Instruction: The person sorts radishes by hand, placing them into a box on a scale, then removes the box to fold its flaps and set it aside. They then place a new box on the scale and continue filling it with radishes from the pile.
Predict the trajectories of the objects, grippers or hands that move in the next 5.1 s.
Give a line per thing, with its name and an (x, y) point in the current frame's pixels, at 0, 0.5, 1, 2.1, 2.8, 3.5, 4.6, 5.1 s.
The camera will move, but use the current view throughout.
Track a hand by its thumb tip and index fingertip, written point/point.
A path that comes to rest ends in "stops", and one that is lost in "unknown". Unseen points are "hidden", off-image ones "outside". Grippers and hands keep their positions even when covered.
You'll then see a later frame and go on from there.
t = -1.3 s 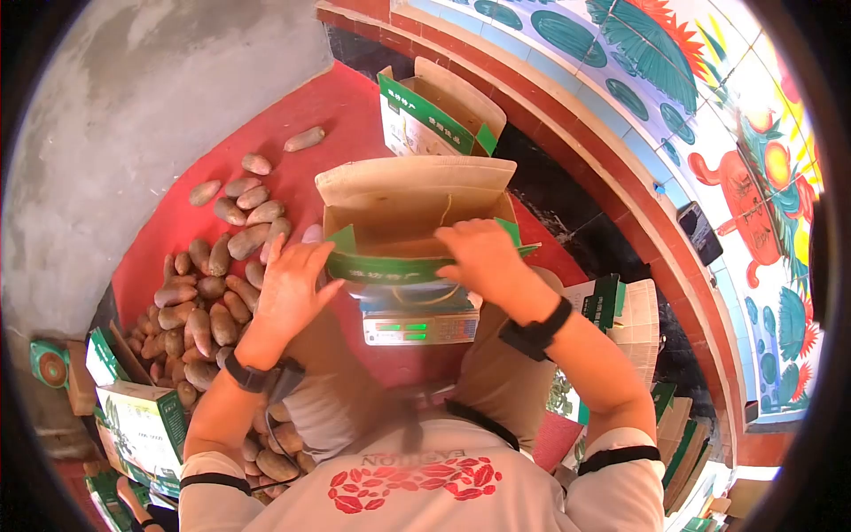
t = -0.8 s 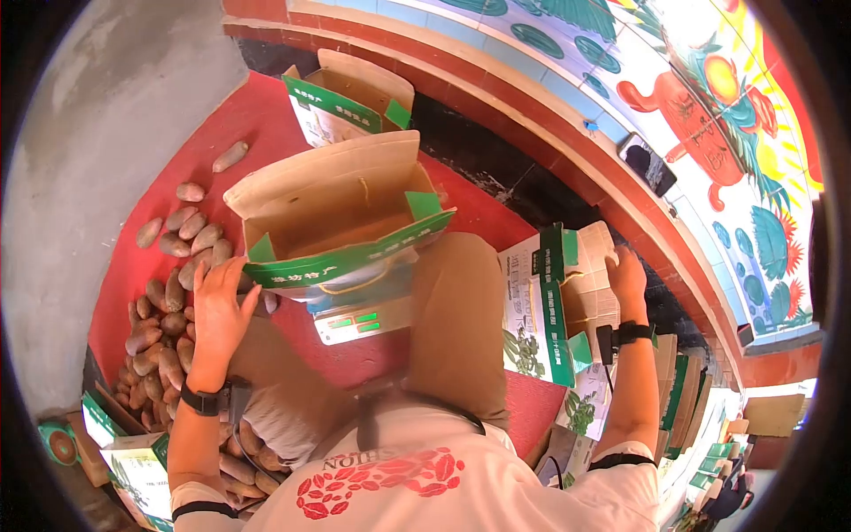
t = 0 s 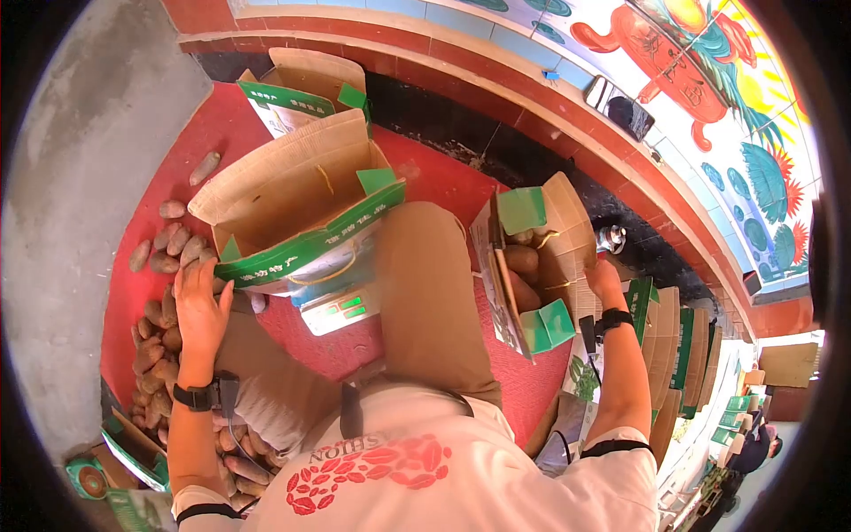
open green cardboard box: (300, 213) (298, 214) (298, 213) (275, 208) (296, 212) (279, 223) (281, 227) (271, 232)
green cardboard box filled with radishes: (535, 270) (552, 290) (592, 348) hidden hidden hidden hidden hidden
large reddish-brown radish: hidden hidden hidden hidden hidden hidden (262, 385) (259, 368)
left hand: (224, 283)/(211, 259) (222, 283)/(212, 260) (224, 280)/(214, 258) (244, 282)/(229, 248) (247, 286)/(236, 274) (250, 297)/(248, 297) (251, 395)/(245, 392) (273, 377)/(262, 356)
right hand: (583, 268)/(589, 270) (598, 317)/(607, 316) (652, 372)/(655, 372) (294, 186)/(307, 183) (341, 246)/(344, 240) (324, 273)/(321, 254) (321, 265)/(323, 255) (312, 269)/(316, 262)

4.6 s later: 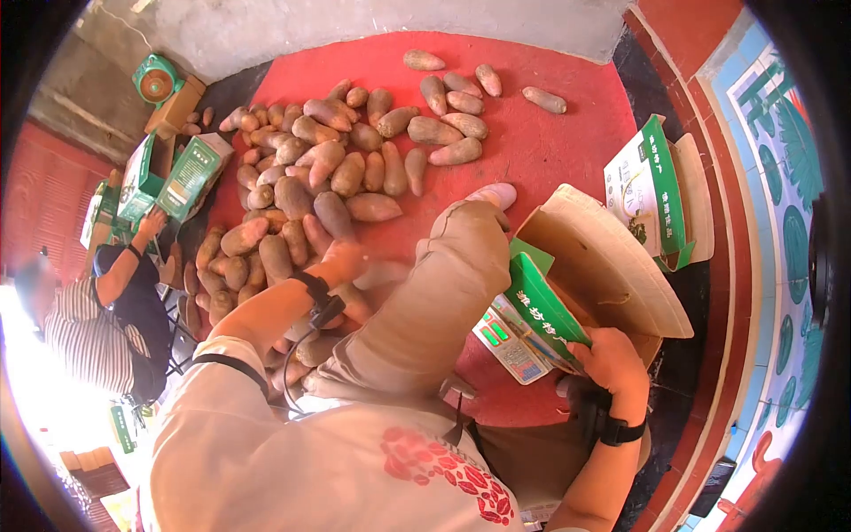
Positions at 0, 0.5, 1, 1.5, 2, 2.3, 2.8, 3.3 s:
open green cardboard box: (592, 286) (583, 275) (580, 274) (592, 282) (602, 293) (607, 298) (607, 304) (610, 297)
large reddish-brown radish: (380, 275) (400, 269) (415, 289) (388, 273) (399, 176) (470, 161) (613, 267) hidden
left hand: (364, 268)/(362, 258) (398, 289)/(413, 265) (414, 292)/(416, 284) (386, 269)/(387, 251) (385, 175)/(373, 150) (450, 157)/(438, 118) (604, 258)/(614, 216) (573, 292)/(584, 274)
right hand: (573, 349)/(578, 341) (572, 349)/(575, 344) (573, 349)/(574, 334) (573, 344)/(576, 337) (577, 335)/(584, 333) (574, 329)/(578, 328) (578, 327)/(576, 327) (579, 323)/(578, 323)

